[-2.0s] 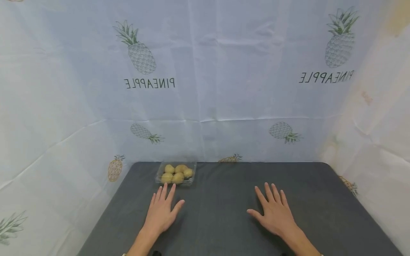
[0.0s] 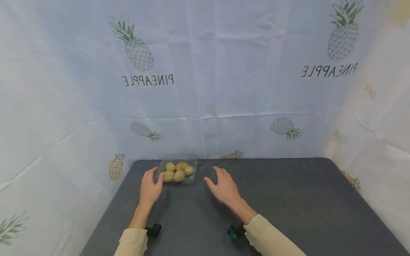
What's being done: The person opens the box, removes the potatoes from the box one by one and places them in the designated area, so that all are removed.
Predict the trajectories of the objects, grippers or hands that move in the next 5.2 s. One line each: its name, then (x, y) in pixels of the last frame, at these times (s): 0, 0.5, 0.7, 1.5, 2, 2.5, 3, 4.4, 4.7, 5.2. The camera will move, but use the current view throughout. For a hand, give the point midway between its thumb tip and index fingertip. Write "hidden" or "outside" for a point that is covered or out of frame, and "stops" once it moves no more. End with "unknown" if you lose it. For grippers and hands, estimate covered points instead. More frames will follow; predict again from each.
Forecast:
clear plastic clamshell box: (177, 171) (177, 171) (177, 171) (179, 171) (178, 171) (181, 173) (186, 174) (203, 176) (209, 177) (217, 177)
yellow potato: (179, 176) (179, 176) (179, 176) (179, 176) (179, 176) (183, 179) (188, 180) (204, 183) (210, 183) (218, 183)
brownish yellow potato: (182, 166) (182, 166) (182, 166) (182, 167) (182, 167) (185, 169) (190, 170) (205, 173) (211, 173) (219, 173)
left hand: (158, 171) (157, 171) (157, 170) (162, 170) (164, 171) (167, 174) (172, 175) (189, 178) (194, 178) (203, 178)
right hand: (209, 174) (204, 171) (200, 171) (190, 170) (190, 171) (194, 174) (199, 175) (218, 179) (224, 180) (233, 180)

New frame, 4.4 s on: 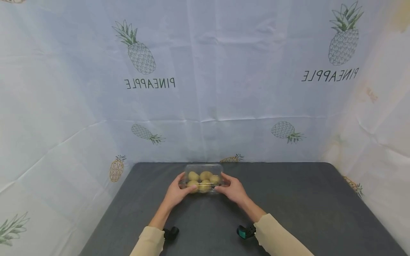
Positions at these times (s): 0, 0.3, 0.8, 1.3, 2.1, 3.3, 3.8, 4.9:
clear plastic clamshell box: (203, 179) (209, 180) (217, 180) (225, 180) (234, 180) stops
yellow potato: (204, 186) (210, 186) (218, 186) (226, 187) (235, 187) stops
brownish yellow potato: (206, 176) (212, 176) (219, 176) (226, 177) (235, 177) stops
left hand: (189, 181) (194, 180) (203, 181) (210, 181) (219, 181) stops
right hand: (218, 182) (224, 183) (234, 183) (242, 184) (252, 184) (245, 186) stops

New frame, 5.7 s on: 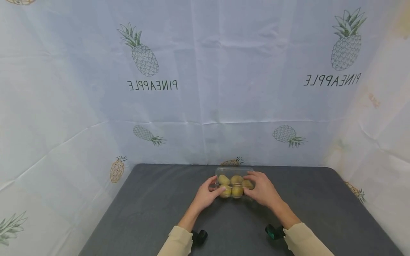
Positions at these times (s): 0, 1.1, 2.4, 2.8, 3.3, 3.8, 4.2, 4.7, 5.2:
right hand: (245, 185) (250, 178) (256, 161) (255, 161) (254, 163) (255, 166) (255, 165) (245, 174) (240, 184)

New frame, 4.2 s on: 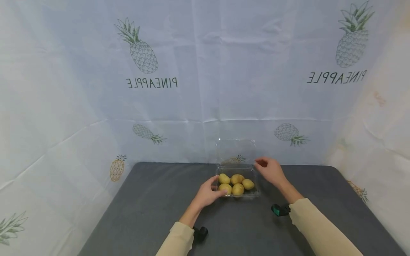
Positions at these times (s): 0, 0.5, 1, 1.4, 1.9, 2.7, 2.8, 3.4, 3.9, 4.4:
right hand: (256, 164) (247, 174) (241, 183) (238, 188) (236, 192) (236, 193) (236, 193) (235, 192) (235, 188) (235, 184)

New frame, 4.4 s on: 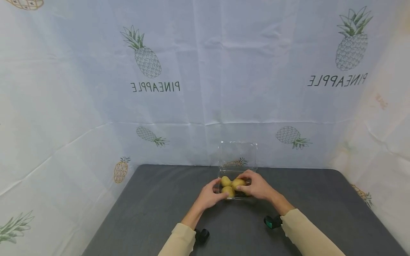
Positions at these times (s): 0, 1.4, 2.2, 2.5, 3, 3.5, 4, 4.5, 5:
yellow potato: (238, 184) (266, 178) (274, 178) (273, 180) (272, 181) (272, 184) (273, 186) (272, 189) (273, 189)
right hand: (237, 186) (264, 178) (273, 178) (273, 180) (272, 181) (272, 184) (272, 185) (272, 185) (268, 183)

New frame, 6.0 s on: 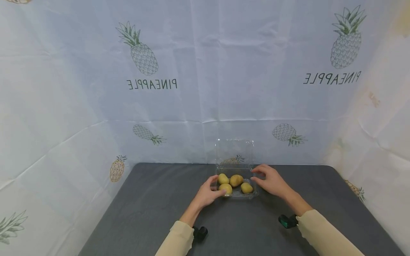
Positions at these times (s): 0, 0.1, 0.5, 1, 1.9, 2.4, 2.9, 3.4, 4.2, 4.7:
brownish yellow potato: (236, 181) (236, 181) (236, 181) (236, 181) (235, 181) (235, 182) (235, 181) (236, 180) (245, 179) (256, 178)
right hand: (252, 178) (251, 178) (245, 176) (239, 175) (233, 178) (232, 182) (232, 184) (233, 182) (242, 181) (254, 178)

